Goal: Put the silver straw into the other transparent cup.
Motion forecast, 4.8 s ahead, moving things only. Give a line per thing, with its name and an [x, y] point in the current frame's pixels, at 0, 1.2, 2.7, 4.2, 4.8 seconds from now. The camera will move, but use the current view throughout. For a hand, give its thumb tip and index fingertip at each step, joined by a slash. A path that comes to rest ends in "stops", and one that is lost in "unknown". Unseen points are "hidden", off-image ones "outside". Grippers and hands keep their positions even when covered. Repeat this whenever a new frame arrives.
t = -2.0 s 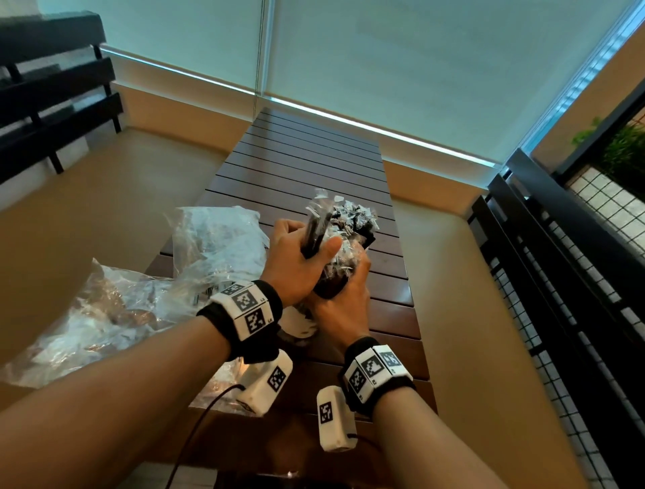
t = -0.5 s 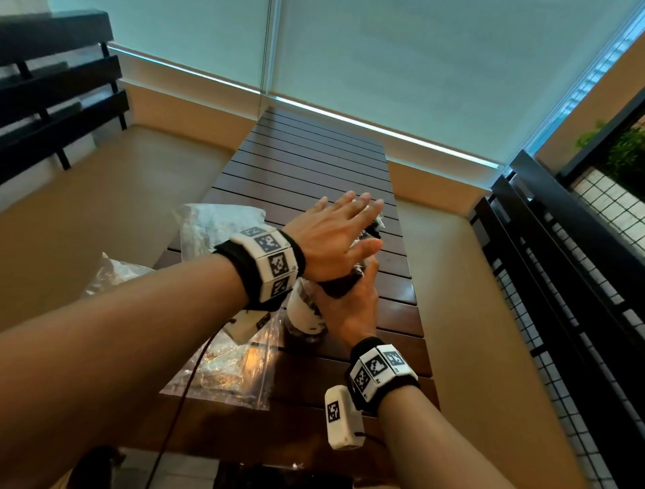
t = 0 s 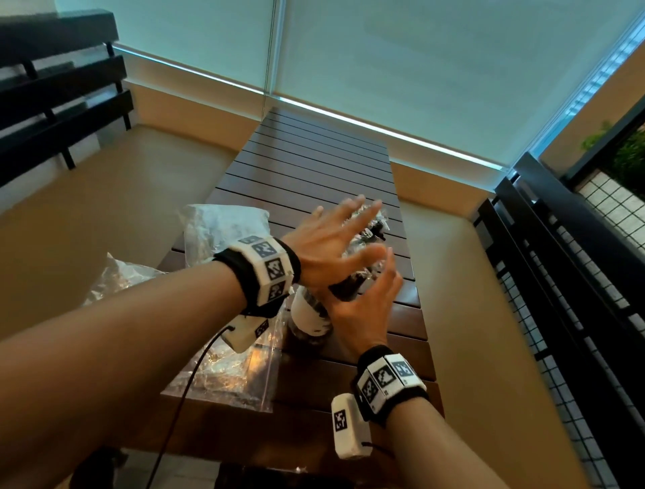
bundle of wrapped black straws: hidden hidden [272, 242] [302, 172] [279, 143]
frosted plastic bag: [226, 237] [213, 258] [213, 241] [237, 223] [237, 223]
left hand: [383, 246]/[378, 203] [210, 255]/[228, 242] [181, 237]/[182, 241] [320, 177]/[307, 188] [321, 153]/[301, 159]
right hand: [314, 282]/[386, 246] [219, 286]/[222, 282] [271, 262]/[260, 248] [307, 43]/[275, 75] [368, 141]/[363, 127]

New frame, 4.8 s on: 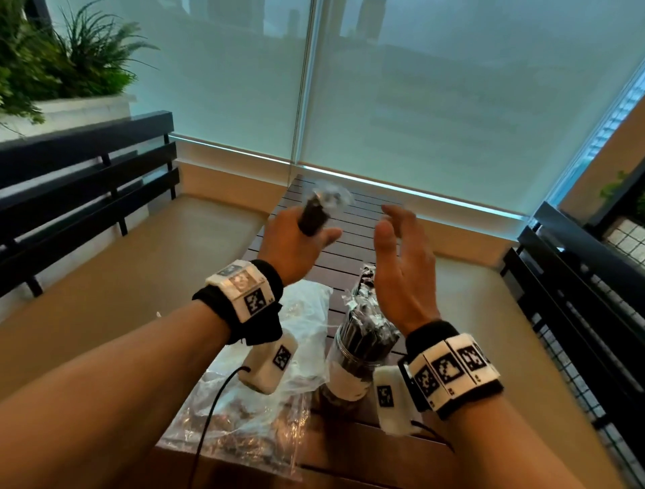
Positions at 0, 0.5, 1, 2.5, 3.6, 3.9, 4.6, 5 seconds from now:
bundle of wrapped black straws: [310, 222] [341, 254] [332, 261] [337, 260] [343, 255] [297, 217] [327, 252] [309, 250]
left hand: [344, 228]/[329, 234] [379, 245]/[352, 258] [359, 236]/[342, 248] [368, 246]/[351, 254] [372, 241]/[354, 251] [325, 194]/[308, 204] [354, 235]/[338, 242] [335, 230]/[326, 228]
right hand: [383, 223]/[379, 207] [329, 346]/[405, 297] [347, 338]/[388, 313] [349, 343]/[385, 312] [343, 332]/[378, 310] [344, 333]/[384, 310] [344, 328]/[384, 310] [343, 327]/[381, 312]

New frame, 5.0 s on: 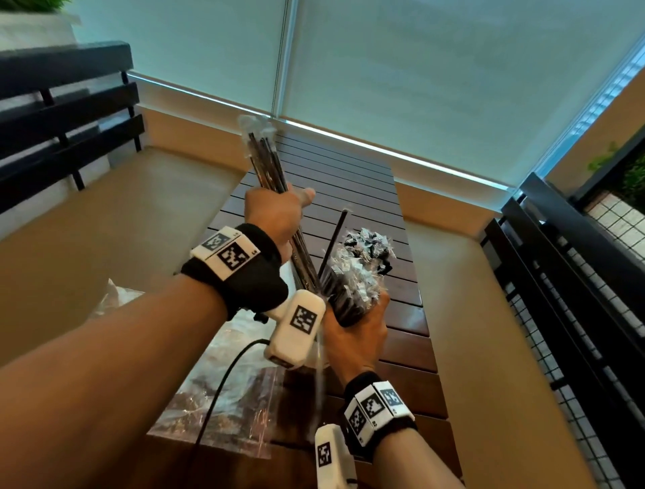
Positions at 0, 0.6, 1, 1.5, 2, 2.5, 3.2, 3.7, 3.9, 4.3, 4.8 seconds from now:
bundle of wrapped black straws: [284, 212] [267, 221] [294, 226] [311, 226] [262, 158] [235, 198] [261, 213] [266, 245] [281, 238] [267, 223] [285, 207]
left hand: [315, 189]/[305, 186] [294, 195]/[275, 198] [321, 200]/[319, 209] [343, 203]/[323, 223] [302, 135]/[278, 140] [278, 175]/[248, 184] [311, 217]/[277, 222] [290, 252]/[292, 262] [306, 249]/[287, 252] [292, 239]/[263, 244] [328, 194]/[299, 206]
right hand: [322, 300]/[364, 284] [319, 313]/[361, 286] [319, 307]/[361, 286] [318, 338]/[337, 341] [281, 364]/[290, 369] [276, 340]/[295, 341] [254, 316]/[251, 277] [280, 194]/[259, 204] [356, 177]/[343, 161] [305, 277]/[316, 246] [315, 318]/[391, 278]

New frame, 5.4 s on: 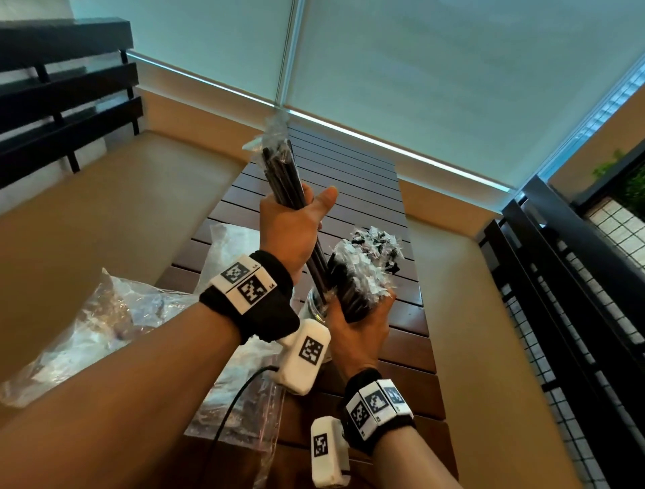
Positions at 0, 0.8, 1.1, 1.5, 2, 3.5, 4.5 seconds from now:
bundle of wrapped black straws: [297, 212] [329, 217] [340, 254] [349, 249] hidden hidden hidden
left hand: [332, 190]/[309, 207] [365, 204]/[342, 219] [370, 252]/[345, 264] [398, 250]/[361, 175] [382, 293]/[374, 255] [362, 217]/[367, 205] [331, 345]/[331, 297]
right hand: [329, 296]/[370, 278] [318, 311]/[367, 278] [316, 310]/[364, 279] [318, 311]/[366, 278] [322, 301]/[350, 279] [342, 296]/[386, 260] [322, 265]/[321, 268]

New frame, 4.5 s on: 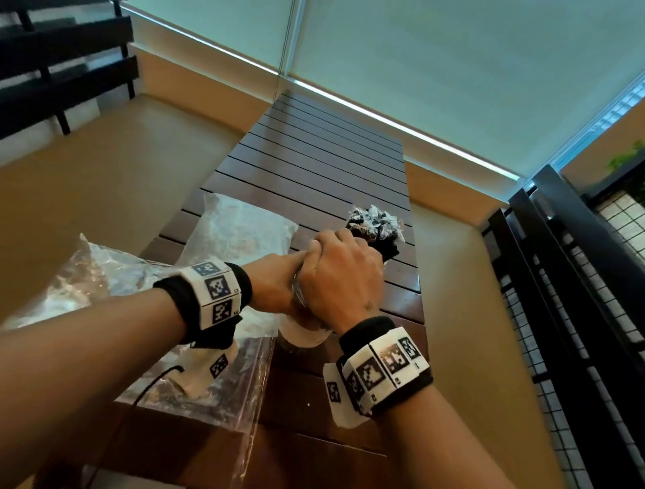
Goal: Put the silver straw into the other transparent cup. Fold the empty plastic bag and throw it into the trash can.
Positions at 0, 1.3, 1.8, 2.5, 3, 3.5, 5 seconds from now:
white-labelled transparent cup of straws: [306, 318] [364, 328] stops
frosted plastic bag: [240, 247] [240, 247] [233, 269] [238, 282] [205, 239] [172, 331] [175, 296]
thin clear straw wrapper: [248, 439] [248, 439] [248, 439] [248, 439] [252, 439] [245, 226] hidden
left hand: [320, 328]/[323, 278] [341, 267]/[368, 210] [221, 234]/[214, 222] [210, 292]/[182, 262] [168, 192]/[171, 205] [134, 271]/[157, 265] [190, 347]/[200, 314]
right hand: [314, 243]/[314, 247] [366, 249]/[385, 224] [271, 263]/[263, 247] [265, 387]/[282, 345] [294, 354]/[286, 352] [297, 251]/[295, 246] [220, 329]/[227, 334]

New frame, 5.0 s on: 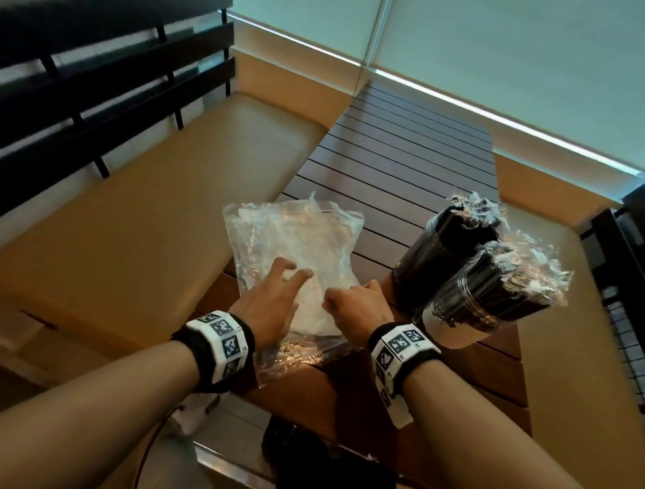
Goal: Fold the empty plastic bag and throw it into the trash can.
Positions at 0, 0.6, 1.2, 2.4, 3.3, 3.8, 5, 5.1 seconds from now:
frosted plastic bag: [300, 262] [297, 258] [297, 255] [305, 252] [326, 216] [355, 261] [370, 279] [351, 331]
clear zip plastic bag: [282, 297] [282, 297] [282, 297] [282, 297] [282, 297] [302, 289] [312, 247] [298, 274]
left hand: [302, 309]/[310, 282] [284, 287]/[285, 297] [284, 304]/[285, 296] [286, 259]/[287, 246] [312, 220]/[328, 224] [313, 241]/[325, 233] [262, 240]/[271, 229] [252, 277]/[267, 272]
right hand: [324, 298]/[328, 303] [327, 307]/[321, 295] [309, 300]/[314, 291] [318, 257]/[323, 264] [343, 192]/[339, 210] [351, 225]/[365, 261] [341, 276]/[356, 227] [327, 319]/[339, 292]

